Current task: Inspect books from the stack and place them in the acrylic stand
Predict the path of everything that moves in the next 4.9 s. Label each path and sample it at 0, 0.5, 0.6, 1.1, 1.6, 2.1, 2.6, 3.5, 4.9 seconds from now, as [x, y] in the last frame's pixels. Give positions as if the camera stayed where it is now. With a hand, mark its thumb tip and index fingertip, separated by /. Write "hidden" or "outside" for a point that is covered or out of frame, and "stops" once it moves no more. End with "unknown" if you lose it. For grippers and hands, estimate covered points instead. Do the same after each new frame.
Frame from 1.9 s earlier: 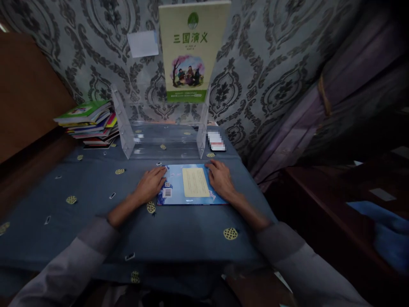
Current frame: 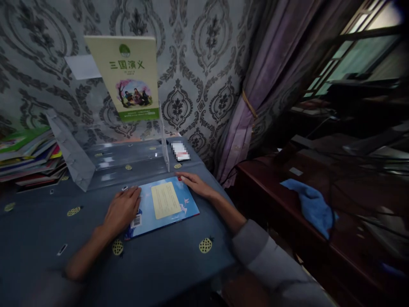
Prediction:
blue fairy tale book: [161, 204] [160, 200] [161, 202] [160, 202] [159, 202] [162, 202] [162, 206] [160, 215] [158, 216]
left hand: [138, 196]/[141, 189] [172, 189]/[179, 181] [177, 194]/[184, 185] [189, 218]/[199, 212] [189, 220]/[192, 208] [153, 201]/[155, 191] [143, 230]/[150, 212] [136, 202]/[139, 193] [161, 187]/[170, 182]
right hand: [179, 177]/[173, 173] [181, 171]/[173, 171] [181, 171]/[173, 171] [177, 180]/[170, 176] [174, 186]/[169, 180] [172, 190]/[168, 180] [177, 200]/[177, 189] [168, 209]/[166, 201] [169, 198]/[164, 191]

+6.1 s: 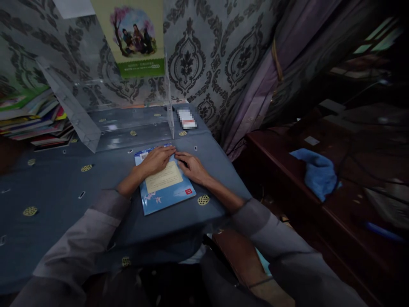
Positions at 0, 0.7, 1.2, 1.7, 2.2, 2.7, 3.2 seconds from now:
left hand: [171, 156]/[178, 152] [176, 170]/[185, 164] [181, 184]/[190, 177] [186, 199]/[197, 192] [181, 208]/[196, 197] [154, 224]/[176, 209] [140, 237]/[152, 227]
right hand: [178, 162]/[171, 158] [186, 178]/[177, 173] [192, 192]/[183, 188] [199, 210]/[187, 203] [200, 205]/[190, 199] [186, 213]/[175, 203] [141, 232]/[130, 221]

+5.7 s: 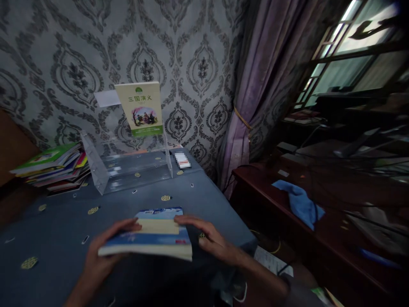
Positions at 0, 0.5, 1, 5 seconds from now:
blue fairy tale book: [153, 235] [155, 184] [156, 191] [143, 110]
right hand: [195, 239]/[175, 223] [175, 176]/[168, 176] [176, 179]/[171, 172] [161, 115]/[154, 110]

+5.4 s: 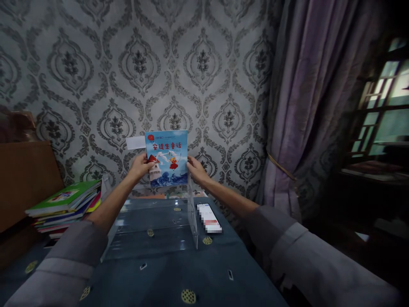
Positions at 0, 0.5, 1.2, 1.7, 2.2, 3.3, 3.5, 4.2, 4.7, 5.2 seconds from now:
bright green book: [65, 197] [65, 197] [65, 197] [65, 197] [66, 195] [68, 195] [67, 195] [66, 195] [68, 197] [50, 213]
left hand: [157, 163]/[155, 157] [155, 159]/[154, 153] [152, 162]/[154, 156] [106, 199]/[112, 193] [64, 209]/[68, 200] [76, 205]/[69, 202] [77, 204]/[69, 200] [54, 212]/[58, 206] [54, 213]/[56, 208] [44, 230]/[58, 212]
right hand: [186, 164]/[181, 155] [184, 162]/[180, 151] [188, 164]/[184, 154] [196, 221]/[191, 211] outside outside outside outside outside outside

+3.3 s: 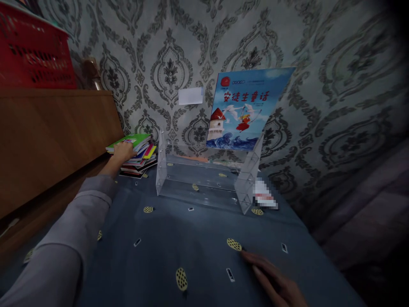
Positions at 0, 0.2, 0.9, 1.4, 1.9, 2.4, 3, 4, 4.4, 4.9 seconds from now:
bright green book: [130, 142] [130, 142] [129, 142] [131, 144] [123, 154] [119, 196] [122, 208] [136, 238] [178, 255] [215, 276]
left hand: [137, 152]/[131, 149] [137, 151]/[131, 147] [124, 154]/[125, 150] [124, 154]/[124, 151] [121, 165]/[127, 154] [108, 221]/[120, 200] [126, 187]/[125, 183] [141, 215]/[138, 205] [176, 229]/[171, 215] [198, 237]/[195, 223]
right hand: [253, 266]/[240, 256] [253, 268]/[240, 256] [252, 268]/[240, 257] [251, 268]/[239, 257] [250, 269]/[237, 261] [247, 273]/[235, 266] [247, 275]/[235, 268] [247, 277]/[233, 270] [251, 273]/[237, 261] [238, 256]/[231, 238]

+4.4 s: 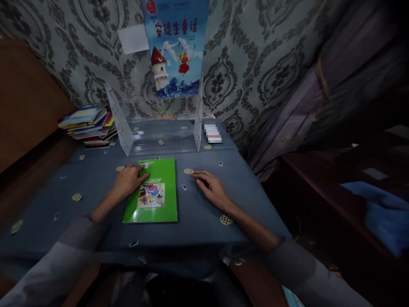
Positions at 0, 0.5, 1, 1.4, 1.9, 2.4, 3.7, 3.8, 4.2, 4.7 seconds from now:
bright green book: [152, 189] [177, 191] stops
left hand: [147, 173]/[143, 167] [164, 174]/[163, 167] [164, 172]/[167, 166] [166, 171]/[168, 165] [173, 168]/[175, 162] [179, 166]/[184, 160] [186, 165]/[194, 159] [186, 165]/[194, 158] [175, 160]/[180, 155] [183, 164]/[193, 161]
right hand: [197, 180]/[190, 178] [192, 175]/[188, 167] [192, 172]/[187, 165] [194, 172]/[187, 165] [195, 170]/[188, 166] [196, 170]/[188, 166] [198, 166]/[190, 165] [198, 166]/[190, 165] [197, 167]/[190, 163] [196, 169]/[188, 163]

